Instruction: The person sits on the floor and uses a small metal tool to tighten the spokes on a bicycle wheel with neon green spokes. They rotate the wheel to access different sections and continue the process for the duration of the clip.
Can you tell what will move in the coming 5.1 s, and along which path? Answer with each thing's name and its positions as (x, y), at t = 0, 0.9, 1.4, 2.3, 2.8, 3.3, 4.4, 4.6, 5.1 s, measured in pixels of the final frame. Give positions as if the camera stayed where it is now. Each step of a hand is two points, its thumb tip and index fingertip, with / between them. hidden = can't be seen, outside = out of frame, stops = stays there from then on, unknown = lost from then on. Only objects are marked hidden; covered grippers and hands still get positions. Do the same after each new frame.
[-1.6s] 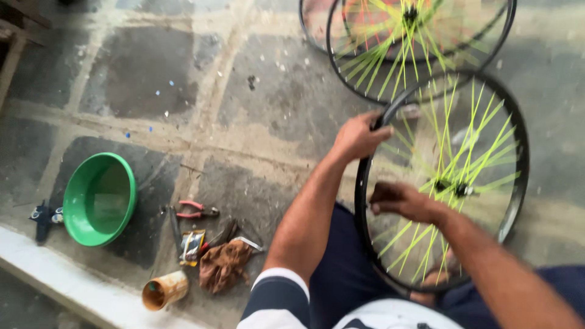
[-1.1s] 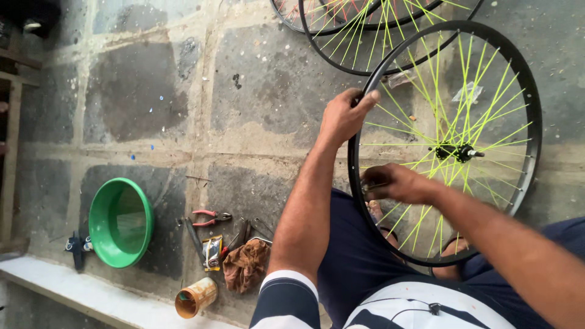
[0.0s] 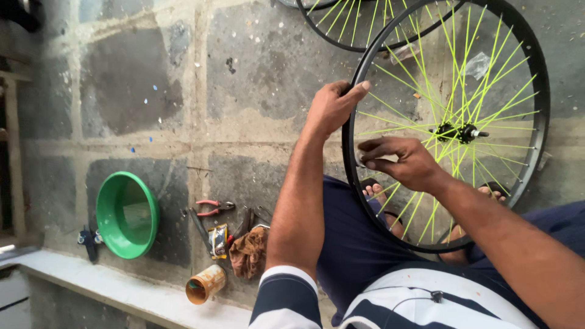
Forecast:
black bicycle wheel with neon green spokes: (452, 133) (451, 133) (449, 133) (445, 134) (444, 134) (445, 136) (446, 134) (447, 135) (436, 137)
small metal spoke wrench: (362, 159) (364, 159) (361, 156) (360, 162) (361, 159) (364, 160) (361, 159) (364, 158) (360, 194)
left hand: (367, 85)/(352, 103) (369, 84)/(353, 104) (367, 85)/(350, 105) (367, 85)/(350, 102) (366, 84)/(349, 102) (366, 85)/(350, 101) (367, 85)/(352, 98) (368, 84)/(350, 101) (364, 73)/(346, 61)
right hand: (362, 164)/(360, 154) (362, 168)/(364, 150) (363, 166)/(360, 148) (359, 172)/(357, 155) (357, 170)/(352, 156) (362, 169)/(366, 152) (358, 167)/(354, 153) (362, 167)/(358, 151) (371, 207)/(362, 197)

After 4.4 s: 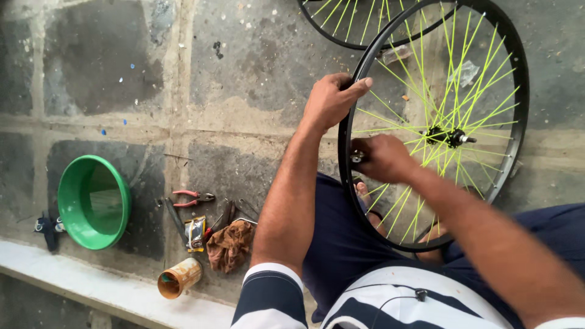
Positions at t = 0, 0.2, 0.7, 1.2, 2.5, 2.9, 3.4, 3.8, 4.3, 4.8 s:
small metal spoke wrench: (356, 156) (361, 155) (354, 190) (361, 172) (358, 173) (361, 173) (359, 174) (358, 170) (360, 168) (357, 175)
left hand: (370, 81)/(353, 94) (371, 81)/(350, 97) (368, 68)/(349, 56) (366, 77)/(350, 56) (367, 78)/(351, 56) (367, 78)/(351, 56) (368, 77)/(353, 54) (368, 78)/(354, 55) (368, 76)/(353, 52) (370, 67)/(353, 49)
right hand: (353, 164)/(350, 150) (359, 164)/(355, 147) (364, 204)/(357, 193) (367, 180)/(365, 169) (362, 184)/(360, 166) (363, 184)/(360, 165) (361, 182)/(358, 171) (354, 185)/(348, 169) (356, 177)/(362, 162) (359, 181)/(358, 168)

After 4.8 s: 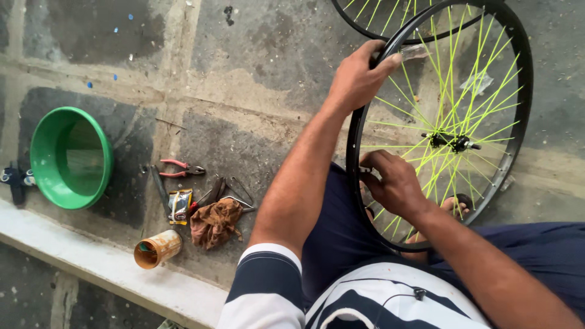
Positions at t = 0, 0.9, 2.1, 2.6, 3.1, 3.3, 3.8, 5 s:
small metal spoke wrench: (364, 170) (363, 151) (367, 155) (373, 159) (366, 159) (365, 157) (370, 153) (366, 158)
left hand: (399, 62)/(383, 40) (388, 63)/(366, 79) (394, 71)/(370, 88) (394, 70)/(368, 88) (393, 69)/(367, 87) (392, 69)/(367, 86) (394, 69)/(368, 85) (395, 70)/(374, 81)
right hand: (366, 176)/(366, 164) (366, 152)/(361, 144) (366, 168)/(368, 156) (366, 166)/(373, 152) (366, 165)/(367, 149) (366, 169)/(369, 154) (366, 162)/(367, 147) (371, 167)/(369, 153)

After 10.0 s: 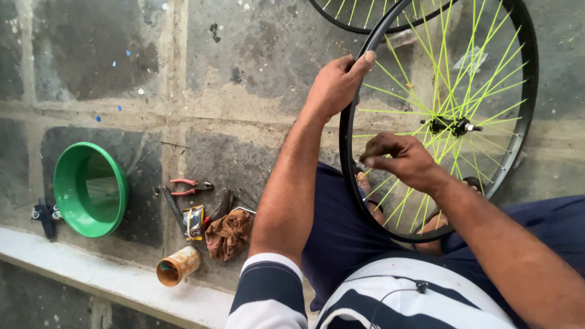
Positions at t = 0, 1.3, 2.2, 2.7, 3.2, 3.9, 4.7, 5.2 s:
small metal spoke wrench: (362, 164) (363, 156) (354, 144) (358, 145) (362, 150) (361, 148) (363, 146) (360, 154)
left hand: (372, 57)/(358, 81) (373, 53)/(357, 75) (372, 68)/(349, 90) (373, 66)/(351, 88) (373, 68)/(349, 89) (374, 67)/(351, 88) (375, 67)/(351, 88) (379, 69)/(357, 87)
right hand: (366, 168)/(365, 159) (361, 166)/(358, 150) (360, 146)/(357, 141) (355, 161)/(355, 145) (358, 160)/(362, 139) (353, 158)/(359, 142) (357, 156)/(358, 140) (361, 153)/(361, 136)

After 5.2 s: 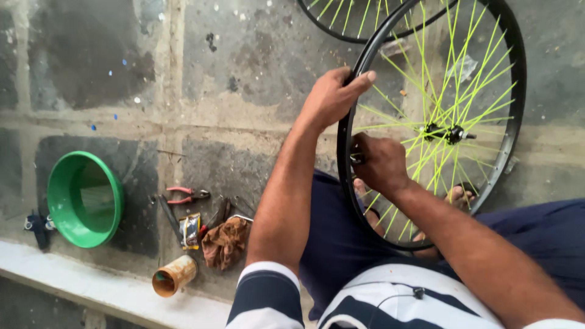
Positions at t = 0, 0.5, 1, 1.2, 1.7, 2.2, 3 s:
small metal spoke wrench: (356, 157) (357, 152) (359, 148) (358, 151) (361, 190) (354, 168) (354, 164)
left hand: (373, 73)/(351, 91) (373, 74)/(352, 93) (374, 73)/(351, 92) (374, 72)/(349, 92) (363, 65)/(349, 56) (367, 71)/(354, 66) (366, 72)/(351, 60)
right hand: (357, 156)/(357, 139) (356, 169)/(358, 150) (358, 163)/(351, 146) (357, 156)/(358, 144) (368, 201)/(361, 188) (357, 168)/(353, 161) (356, 178)/(353, 159)

